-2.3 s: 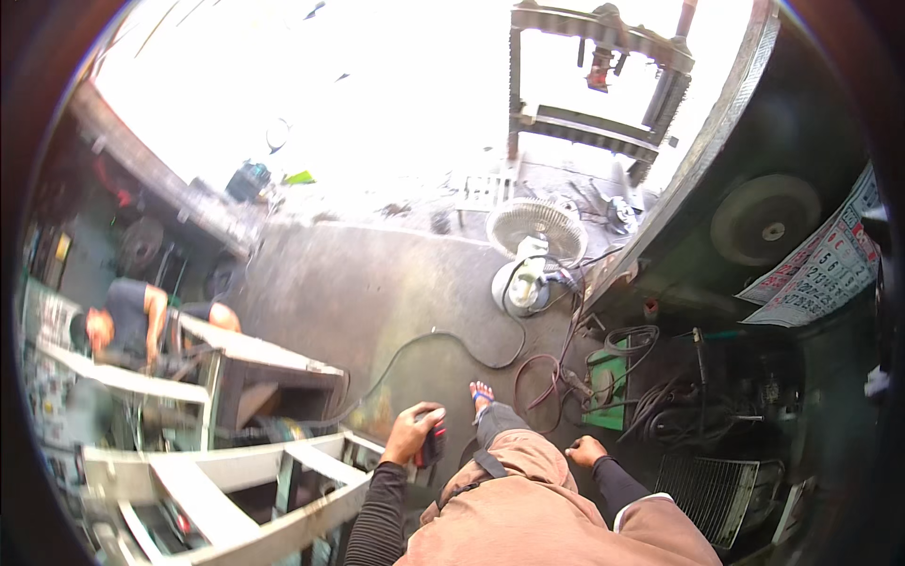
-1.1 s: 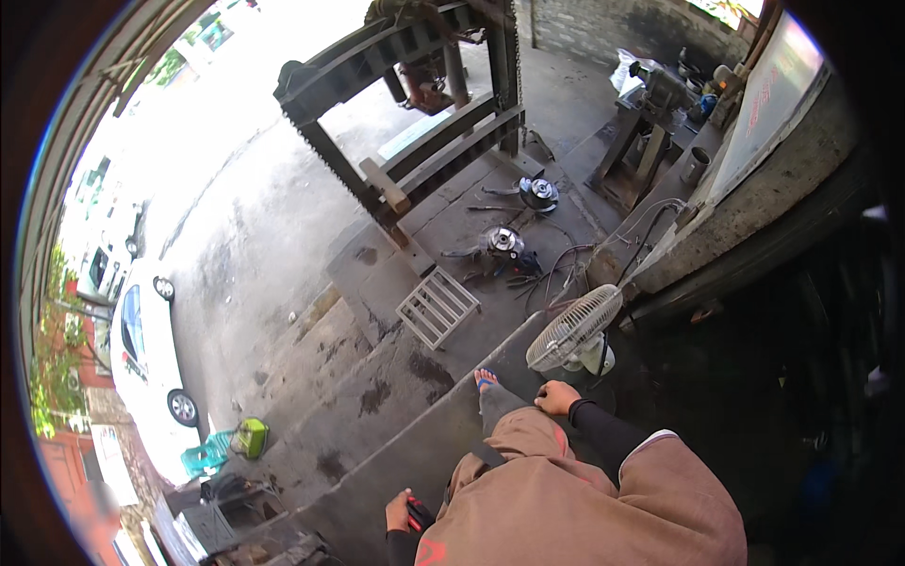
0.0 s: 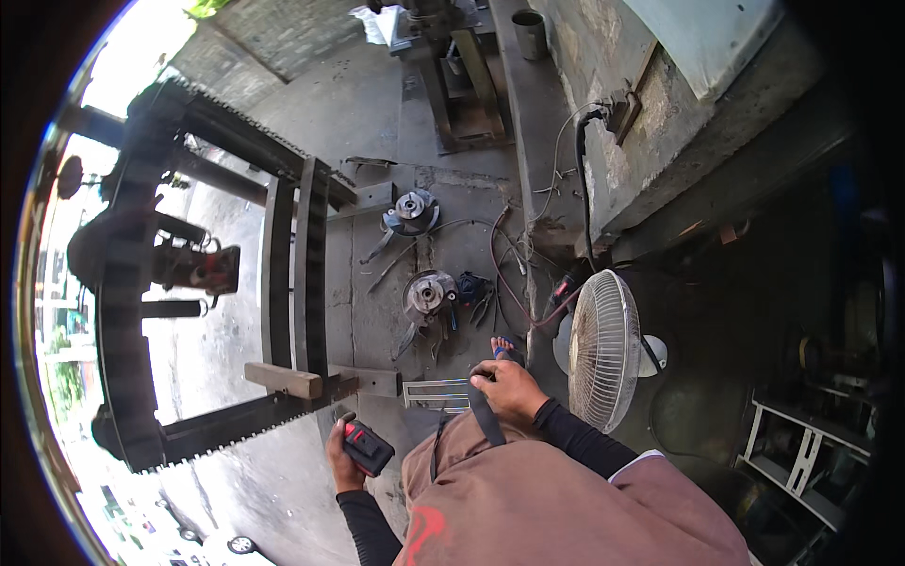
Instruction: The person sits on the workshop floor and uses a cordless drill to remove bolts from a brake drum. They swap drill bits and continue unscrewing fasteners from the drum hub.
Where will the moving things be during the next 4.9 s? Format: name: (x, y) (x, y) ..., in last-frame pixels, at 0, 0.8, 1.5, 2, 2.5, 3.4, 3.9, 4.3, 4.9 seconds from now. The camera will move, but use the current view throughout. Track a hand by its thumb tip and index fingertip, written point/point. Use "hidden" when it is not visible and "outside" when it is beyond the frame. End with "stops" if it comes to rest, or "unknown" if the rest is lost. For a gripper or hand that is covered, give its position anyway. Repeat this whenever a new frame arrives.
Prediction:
black and red battery pack: (368, 449) (352, 298) (381, 285) (393, 299) (398, 294) (391, 299) stops
black and red cordless drill: (563, 293) (563, 293) (589, 303) (544, 279) (485, 245) (430, 276) (430, 278) (440, 264) (434, 270)
thin drill bit: hidden hidden hidden (544, 252) (428, 203) (390, 230) (392, 231) (409, 221) (400, 225)
left hand: (335, 424)/(350, 416) (345, 267)/(361, 275) (368, 272)/(380, 271) (370, 279)/(390, 275) (374, 276)/(391, 271) (368, 287)/(383, 278) stops
right hand: (473, 379)/(473, 374) (494, 329)/(500, 329) (591, 320)/(604, 299) (549, 294)/(555, 280) (457, 264)/(462, 248) (407, 293)/(405, 278) (407, 295)/(403, 277) (428, 278)/(417, 264) (417, 286)/(410, 271)

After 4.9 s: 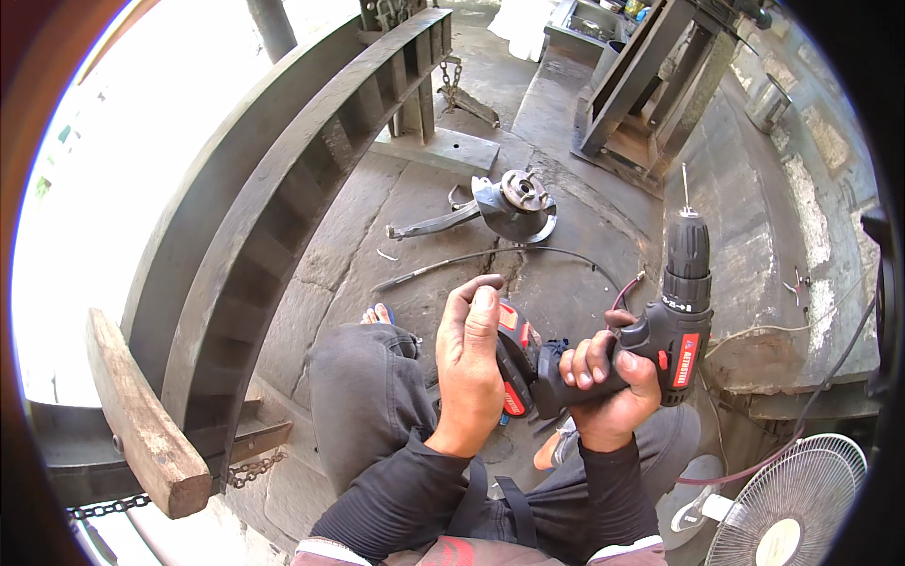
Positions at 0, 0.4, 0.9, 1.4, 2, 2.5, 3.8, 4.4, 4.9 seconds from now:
black and red battery pack: (513, 357) (517, 359) (512, 357) (517, 359) (530, 374) (516, 358) (532, 375) (528, 373) (491, 424)
black and red cordless drill: (673, 340) (680, 344) (674, 343) (681, 344) (693, 334) (684, 339) (674, 326) (645, 318) (561, 335)
thin drill bit: (686, 185) (688, 181) (678, 181) (685, 177) (706, 180) (693, 177) (660, 170) (611, 170) (452, 218)
left hand: (473, 293)/(501, 285) (480, 291)/(502, 282) (473, 292)/(499, 283) (488, 294)/(512, 289) (505, 303)/(526, 301) (480, 286)/(507, 283) (519, 310)/(534, 310) (509, 322)/(516, 309) (459, 290)/(481, 246)
right hand: (631, 361)/(608, 310) (629, 362)/(608, 310) (626, 358)/(602, 309) (628, 361)/(608, 308) (650, 345)/(627, 295) (639, 350)/(614, 302) (626, 337)/(609, 296) (591, 349)/(587, 302) (517, 390)/(511, 353)

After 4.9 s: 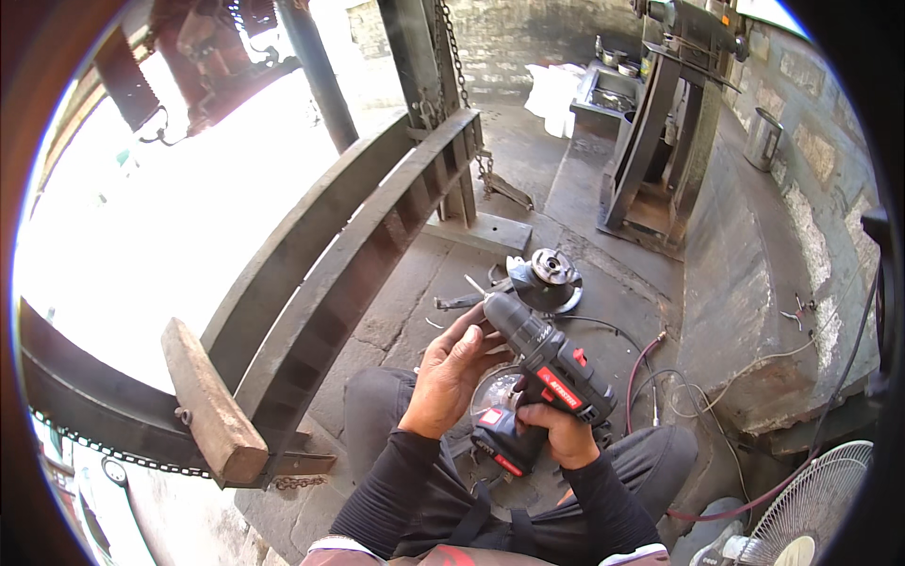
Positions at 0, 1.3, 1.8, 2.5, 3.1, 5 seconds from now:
black and red battery pack: (501, 441) (467, 559) (479, 544) (481, 543) (495, 550) hidden
black and red cordless drill: (557, 372) (508, 478) (525, 470) (504, 469) (501, 474) (558, 467)
thin drill bit: (475, 286) (451, 447) (486, 435) (472, 429) (474, 435) (618, 368)
left hand: (472, 330)/(493, 305) (472, 481)/(501, 450) (512, 466)/(522, 437) (400, 420)/(406, 370) (516, 469)/(515, 470) (645, 350)/(632, 352)
right hand: (522, 414)/(519, 387) (485, 498)/(487, 451) (503, 490)/(509, 445) (485, 474)/(504, 440) (482, 487)/(495, 460) (543, 471)/(567, 445)

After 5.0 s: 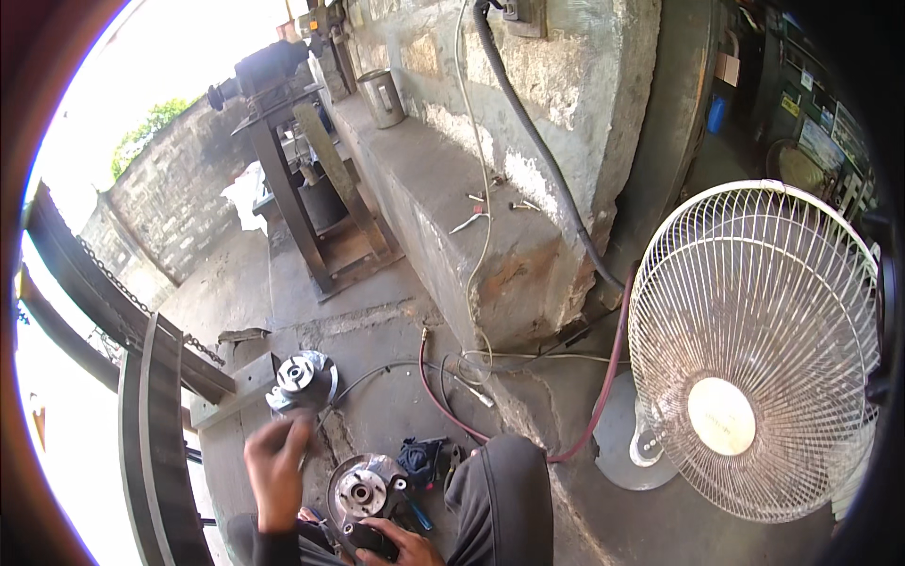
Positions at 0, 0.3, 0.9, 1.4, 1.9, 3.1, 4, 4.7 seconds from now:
black and red cordless drill: (371, 541) (378, 512) (395, 501) (383, 521) (296, 565) outside outside outside
thin drill bit: (303, 456) (473, 203) hidden hidden hidden hidden hidden hidden
small wire brush bit: (498, 180) (498, 180) (525, 203) (377, 222) (230, 527) (255, 560) (259, 558) (255, 564)
left hand: (305, 426)/(312, 428) (472, 210)/(475, 196) (526, 201)/(509, 197) (377, 209)/(372, 214) (214, 511)/(215, 502) (258, 565)/(250, 559) (266, 562)/(241, 540) outside/(238, 541)
right hand: (358, 553)/(361, 520) (380, 533)/(383, 504) (395, 522)/(399, 495) (378, 541)/(382, 509) outside/(280, 541) outside/(287, 552) outside/(283, 552) outside/(279, 554)

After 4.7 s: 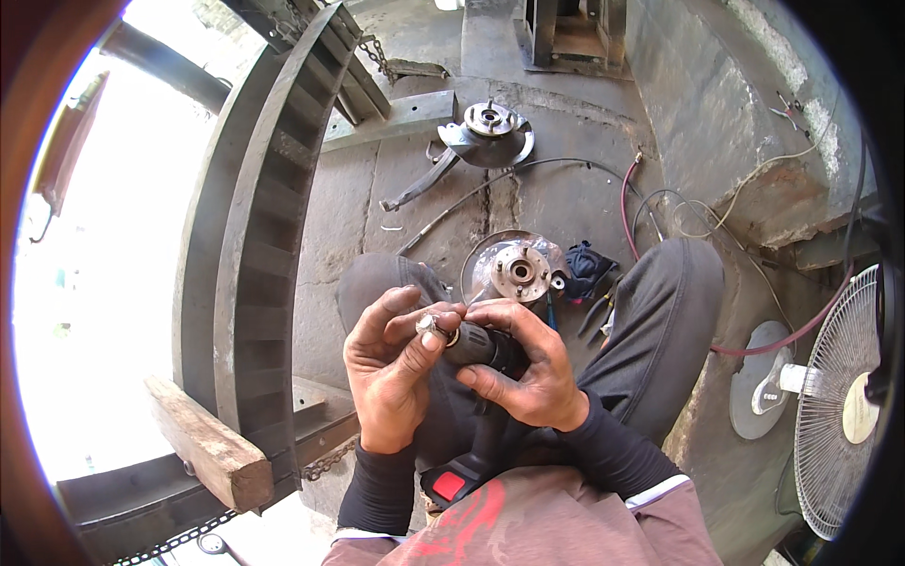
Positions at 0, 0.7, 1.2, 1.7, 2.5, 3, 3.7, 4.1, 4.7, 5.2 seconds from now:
black and red battery pack: (451, 485) (469, 478) (470, 474) (468, 470) (472, 467) (469, 464) (461, 470) (462, 476) (460, 489) (470, 445)
black and red cordless drill: (488, 354) (522, 347) (518, 345) (522, 345) (522, 342) (520, 339) (512, 341) (505, 344) (506, 345) (539, 301)
small wire brush bit: (428, 327) (486, 307) (484, 297) (483, 300) (477, 303) (482, 306) (487, 302) (489, 308) (488, 309) (358, 207)
left hand: (434, 340)/(407, 281) (490, 321)/(473, 262) (480, 320)/(460, 245) (480, 325)/(462, 250) (480, 324)/(455, 248) (519, 352)/(471, 260) (526, 350)/(507, 300) (529, 344)/(500, 308) (508, 360)/(500, 312) (405, 265)/(422, 210)
right hand: (458, 379)/(473, 318) (506, 361)/(510, 305) (496, 357)/(511, 296) (491, 359)/(504, 309) (497, 358)/(505, 309) (504, 359)/(514, 308) (501, 367)/(515, 313) (496, 363)/(513, 314) (488, 370)/(506, 320) (540, 409)/(519, 340)

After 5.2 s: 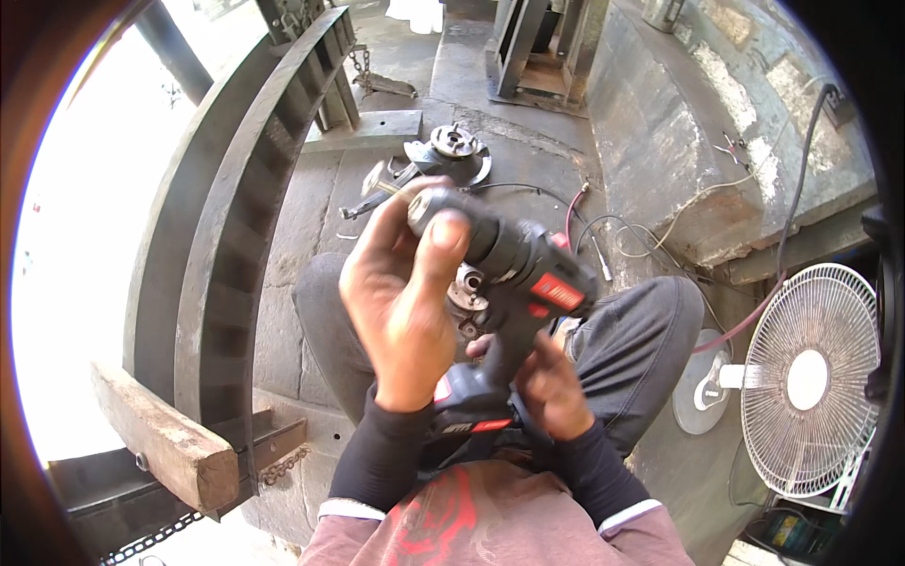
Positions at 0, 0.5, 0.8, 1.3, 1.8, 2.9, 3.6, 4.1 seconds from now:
black and red battery pack: (467, 410) (598, 299) (579, 296) (584, 282) (584, 284) (569, 282) stops
black and red cordless drill: (529, 276) (555, 234) (497, 260) (529, 243) (520, 258) (486, 240) stops
small wire brush bit: (378, 183) (451, 253) (469, 271) (475, 252) (473, 273) stops
left hand: (443, 223)/(442, 190) (550, 229)/(532, 205) (555, 240)/(534, 220) (346, 448)/(351, 443) (442, 552)/(430, 544) (459, 205)/(448, 169) (502, 211)/(495, 229) (495, 213)/(489, 229)
right hand: (522, 380)/(494, 326) (551, 281)/(544, 265) (535, 288)/(524, 266) (539, 264)/(534, 259) (530, 274)/(524, 269) (502, 262)/(505, 257) (503, 264)/(504, 264) (501, 266)/(500, 264)

